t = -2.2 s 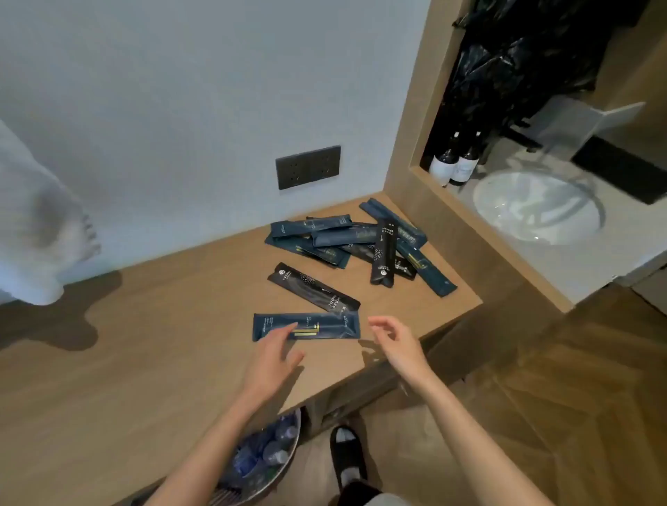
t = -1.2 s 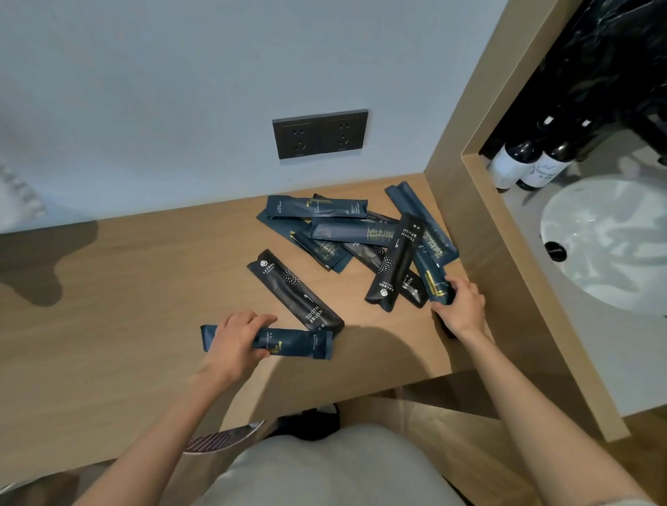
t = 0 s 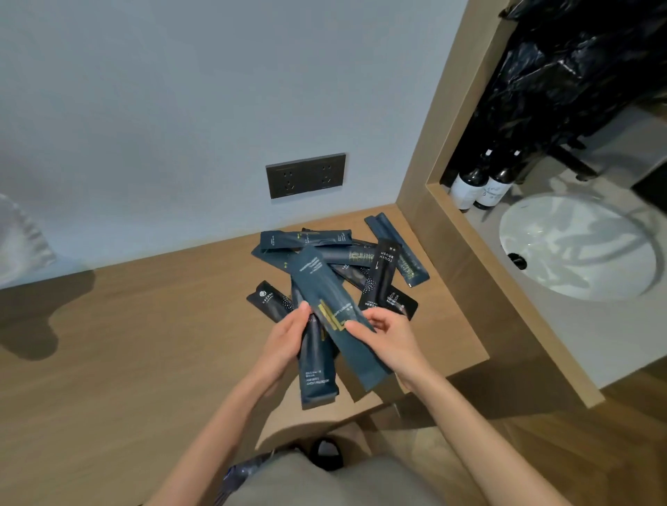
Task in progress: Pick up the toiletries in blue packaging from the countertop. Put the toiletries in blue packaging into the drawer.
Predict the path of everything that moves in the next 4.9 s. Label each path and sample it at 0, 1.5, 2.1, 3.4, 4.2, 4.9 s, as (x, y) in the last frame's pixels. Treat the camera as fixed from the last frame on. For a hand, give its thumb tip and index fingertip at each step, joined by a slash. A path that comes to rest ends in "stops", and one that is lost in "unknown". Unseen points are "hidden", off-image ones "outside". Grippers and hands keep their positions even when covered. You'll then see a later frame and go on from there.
long blue toiletry packet: (315, 349) (239, 302) (219, 307) outside outside outside
long blue toiletry packet: (336, 315) (239, 267) (213, 275) outside outside outside
long blue toiletry packet: (305, 239) (291, 236) (258, 198) outside outside outside
long blue toiletry packet: (346, 255) (343, 241) (285, 201) outside outside outside
left hand: (311, 304)/(328, 308) (241, 275)/(244, 277) (219, 276)/(224, 275) outside outside outside
right hand: (347, 325)/(347, 325) (328, 248)/(311, 228) (301, 212)/(286, 189) outside outside outside

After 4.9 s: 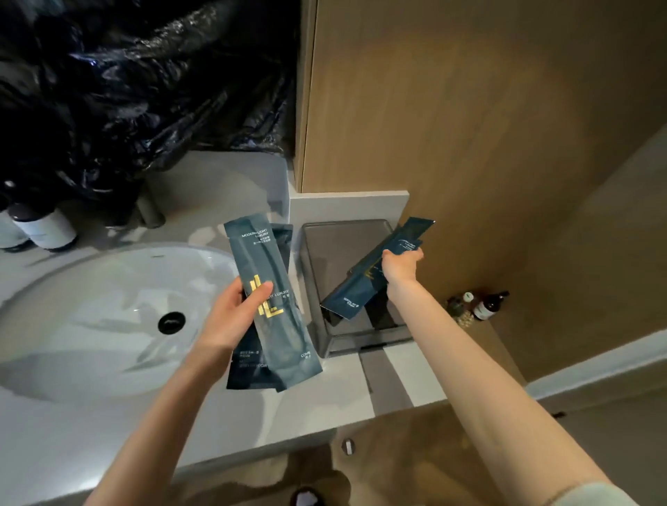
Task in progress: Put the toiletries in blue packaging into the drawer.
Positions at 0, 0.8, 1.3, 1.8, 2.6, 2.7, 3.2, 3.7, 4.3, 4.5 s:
long blue toiletry packet: (255, 323) (271, 371) (273, 431) (267, 426) (290, 448) (293, 454) (315, 483) (344, 476) (302, 426) (301, 431)
long blue toiletry packet: (272, 300) (313, 392) outside (308, 461) (353, 492) (358, 503) outside outside outside outside
gray box drawer: (370, 340) (370, 340) (370, 340) (376, 338) (392, 378) (395, 383) (403, 410) (416, 428) stops
left hand: (270, 279)/(276, 277) (291, 322)/(293, 318) (290, 384)/(290, 373) (288, 381)/(287, 366) (315, 406)/(312, 386) (317, 411)/(314, 390) (339, 434)/(338, 419) (367, 433)/(354, 426) (311, 412)/(313, 404) (321, 417)/(308, 406)
right hand: (385, 254)/(415, 249) (391, 278)/(383, 267) (364, 384)/(358, 373) (376, 332)/(367, 340) (393, 400)/(390, 407) (397, 413)/(393, 419) (416, 476)/(408, 483) (420, 480)/(411, 474) (480, 459)/(463, 448) (451, 439)/(437, 430)

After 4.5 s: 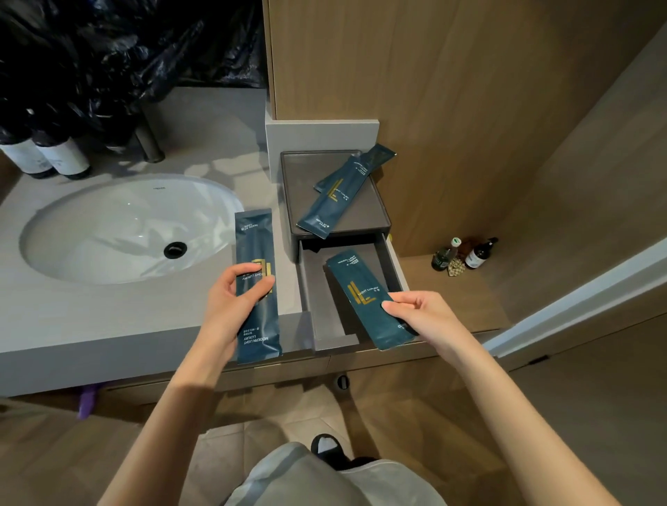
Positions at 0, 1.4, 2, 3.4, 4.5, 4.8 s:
long blue toiletry packet: (256, 286) (294, 263) (350, 271) (342, 290) (341, 297) (341, 297)
long blue toiletry packet: (369, 299) (321, 300) stops
left hand: (274, 278)/(262, 267) (293, 297)/(284, 242) (301, 264)/(331, 212) (319, 295)/(303, 267) (333, 205)/(312, 183) (346, 218)/(318, 187)
right hand: (384, 303)/(374, 298) (345, 236)/(341, 221) (360, 258)/(361, 268) (338, 308)/(336, 259) (380, 184)/(374, 170) (377, 164)/(380, 148)

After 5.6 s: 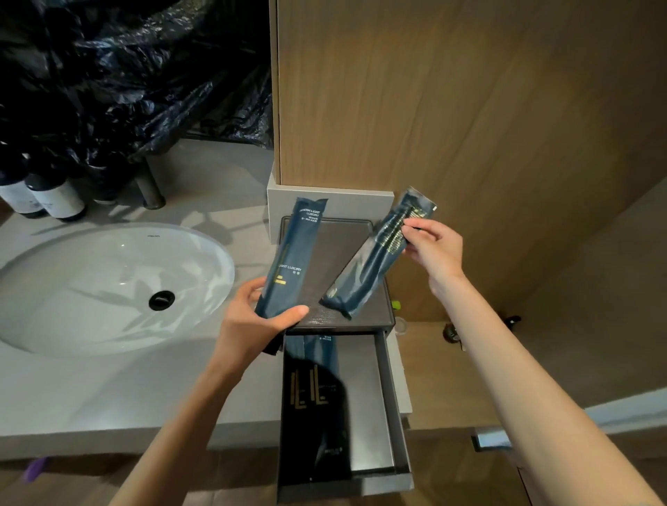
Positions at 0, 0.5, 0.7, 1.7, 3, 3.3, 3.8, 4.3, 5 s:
long blue toiletry packet: (291, 271) (249, 327) (234, 334) (222, 313) (238, 364) (241, 366) (249, 371) (322, 422) (362, 438)
long blue toiletry packet: (378, 254) (333, 317) (340, 286) (286, 339) (351, 398) (345, 400) (343, 395) (344, 402) (345, 413)
left hand: (304, 308)/(277, 279) (266, 345)/(261, 304) (253, 348)/(267, 349) (273, 335)/(273, 340) (249, 380)/(265, 380) (251, 383)/(267, 382) (260, 389)/(278, 388) (315, 435)/(311, 433) (355, 444)/(337, 402)
right hand: (404, 230)/(404, 222) (356, 278)/(374, 248) (361, 273)/(363, 260) (324, 357)/(329, 311) (360, 381)/(360, 348) (337, 389)/(345, 345) (333, 411)/(334, 369) (362, 374)/(366, 351) (405, 400)/(403, 377)

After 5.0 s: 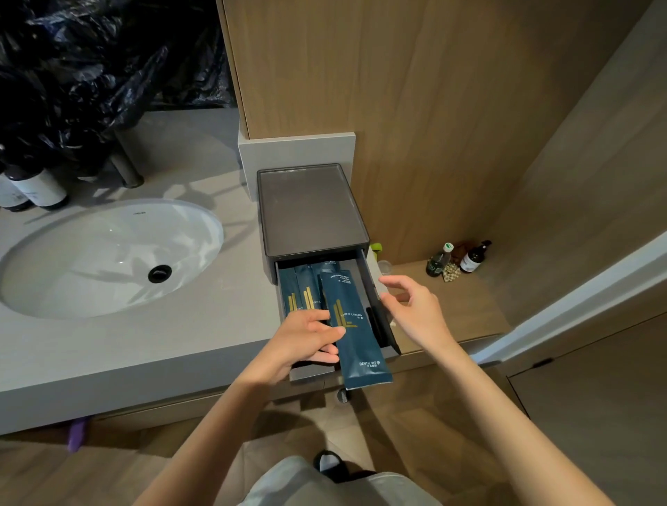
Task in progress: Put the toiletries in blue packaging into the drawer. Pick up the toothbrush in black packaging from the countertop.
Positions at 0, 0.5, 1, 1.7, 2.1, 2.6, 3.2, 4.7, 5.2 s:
long blue toiletry packet: (352, 327) (359, 304) (355, 302) (355, 302) (355, 302) (355, 302) hidden hidden hidden
left hand: (346, 328)/(329, 308) (351, 299)/(336, 285) (349, 330)/(331, 282) (335, 326)/(322, 278) (245, 309)/(243, 287) outside outside outside outside
right hand: (383, 291)/(380, 276) (386, 303)/(377, 294) (352, 326)/(346, 287) (355, 320)/(340, 289) (320, 290)/(308, 274) (107, 362)/(81, 365) outside outside outside

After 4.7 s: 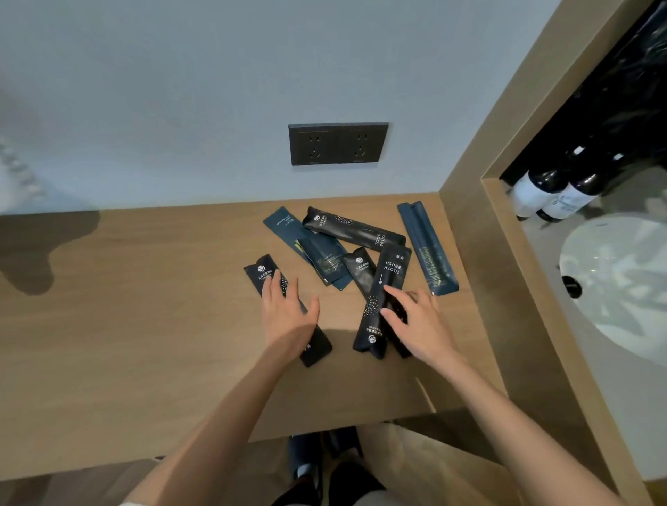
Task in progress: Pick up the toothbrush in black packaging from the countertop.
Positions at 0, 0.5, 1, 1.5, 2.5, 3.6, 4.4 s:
long blue toiletry packet: (299, 241) (300, 240) (303, 238) (284, 231) (407, 411) outside outside
small square blue packet: (325, 257) (324, 250) (327, 249) (303, 247) (438, 427) outside outside
long blue toiletry packet: (427, 247) (421, 233) (425, 246) (434, 229) (547, 490) outside outside
left hand: (314, 292)/(292, 272) (328, 245)/(283, 236) (336, 246)/(282, 230) (310, 232)/(283, 228) (446, 443)/(420, 391) outside outside
right hand: (385, 306)/(388, 282) (421, 262)/(429, 241) (421, 262)/(434, 230) (425, 243)/(432, 237) (486, 501)/(516, 468) outside outside

